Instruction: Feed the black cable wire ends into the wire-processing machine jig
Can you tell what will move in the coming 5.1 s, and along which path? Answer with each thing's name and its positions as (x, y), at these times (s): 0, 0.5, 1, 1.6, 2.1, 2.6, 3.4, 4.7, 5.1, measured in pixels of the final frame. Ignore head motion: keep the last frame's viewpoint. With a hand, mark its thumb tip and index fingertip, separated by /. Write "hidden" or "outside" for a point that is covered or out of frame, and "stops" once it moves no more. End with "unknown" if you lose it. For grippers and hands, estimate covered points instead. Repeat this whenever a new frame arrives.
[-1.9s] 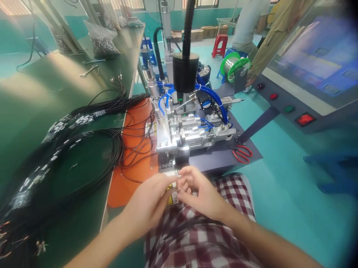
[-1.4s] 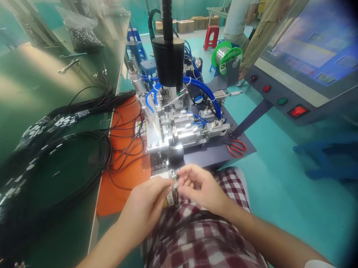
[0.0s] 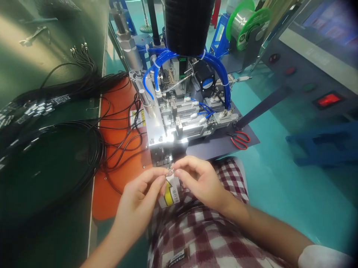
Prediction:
black cable with stripped wire ends: (109, 179) (108, 181) (107, 184) (107, 184) (108, 184) (111, 175) (112, 169) (105, 173) (106, 175)
left hand: (166, 178)/(170, 179) (169, 184)/(172, 185) (167, 183)/(166, 187) (167, 183)/(166, 186) (167, 184)/(167, 187) (175, 175)/(177, 174) (176, 166)/(170, 171) (171, 168)/(167, 175) (172, 167)/(166, 176)
right hand: (175, 172)/(172, 172) (182, 172)/(177, 170) (178, 183)/(169, 182) (178, 183)/(174, 187) (178, 183)/(176, 187) (175, 174)/(178, 180) (177, 168)/(180, 172) (181, 168)/(169, 163) (183, 173)/(171, 169)

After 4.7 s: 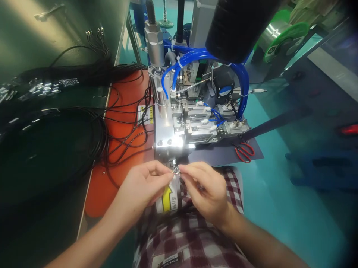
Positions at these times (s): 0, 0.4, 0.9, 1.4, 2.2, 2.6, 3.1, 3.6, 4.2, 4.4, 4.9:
black cable with stripped wire ends: (107, 171) (108, 172) (108, 170) (108, 172) (114, 172) (116, 171) stops
left hand: (177, 174)/(170, 181) (178, 174)/(170, 181) (179, 176)/(171, 183) (179, 177)/(171, 182) (185, 189)/(179, 192) (180, 178)/(172, 183) (182, 180)/(173, 187) (182, 188)/(175, 193) (182, 182)/(174, 187) (181, 179)/(174, 184) (180, 179)/(173, 186)
right hand: (187, 176)/(176, 170) (188, 181)/(177, 175) (187, 177)/(178, 174) (186, 182)/(179, 180) (182, 182)/(185, 184) (181, 172)/(183, 174) (181, 176)/(181, 180) (180, 180)/(182, 184) (179, 180)/(184, 181) (178, 179)/(184, 181) (182, 177)/(184, 180)

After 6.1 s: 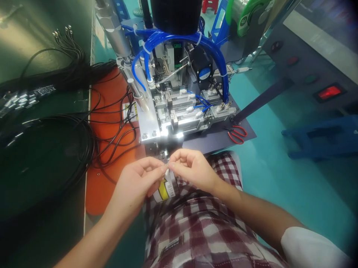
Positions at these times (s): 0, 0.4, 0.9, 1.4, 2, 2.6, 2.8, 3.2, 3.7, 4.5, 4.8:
left hand: (168, 167)/(164, 173) (166, 166)/(163, 174) (171, 168)/(164, 175) (168, 167)/(164, 174) (170, 168)/(166, 174) (169, 167)/(165, 173) (171, 169)/(165, 176) (171, 167)/(167, 171) (158, 160)/(164, 157) (153, 161)/(163, 154) (152, 161)/(164, 154)
right hand: (165, 167)/(172, 168) (165, 166)/(171, 168) (168, 166)/(173, 170) (163, 168)/(171, 168) (169, 169)/(174, 170) (168, 165)/(174, 170) (169, 168)/(175, 172) (171, 164)/(177, 170) (168, 152)/(174, 158) (168, 150)/(171, 156) (168, 149)/(171, 156)

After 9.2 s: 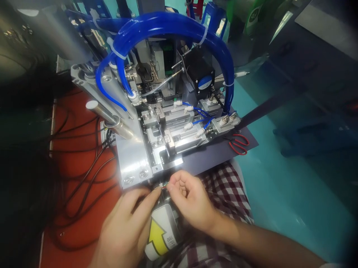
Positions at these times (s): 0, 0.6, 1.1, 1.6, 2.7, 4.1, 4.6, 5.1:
black cable with stripped wire ends: (57, 240) (57, 242) (48, 247) (49, 246) (39, 254) (59, 240) (46, 265) (41, 259)
left hand: (145, 207)/(158, 191) (144, 207)/(158, 191) (145, 205)/(156, 194) (142, 207)/(157, 193) (137, 205)/(153, 195) (112, 229)/(120, 221) (106, 244)/(125, 210) (107, 246)/(123, 211)
right hand: (167, 187)/(171, 191) (173, 180)/(172, 185) (164, 185)/(165, 192) (167, 176)/(169, 187) (167, 182)/(170, 190) (165, 183)/(172, 192) (164, 184)/(174, 193) (202, 196)/(201, 202)

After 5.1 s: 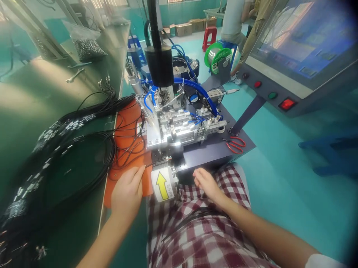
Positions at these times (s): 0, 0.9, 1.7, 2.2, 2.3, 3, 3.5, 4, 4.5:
black cable with stripped wire ends: hidden hidden hidden (91, 185) (92, 185) (120, 165) (121, 166) (124, 158) (125, 159)
left hand: (137, 178)/(145, 165) (138, 169)/(142, 158) (135, 171)/(142, 157) (71, 209)/(79, 206) (64, 212)/(73, 210) (136, 190)/(138, 197) (161, 174)/(163, 178) (167, 167)/(170, 172) (167, 168)/(166, 173)
right hand: (193, 169)/(195, 177) (192, 173)/(193, 181) (190, 180)/(194, 189) (200, 179)/(204, 185) (200, 177)/(204, 184) (168, 210)/(162, 189) (172, 161)/(173, 162) (168, 161)/(173, 168) (174, 159)/(173, 161)

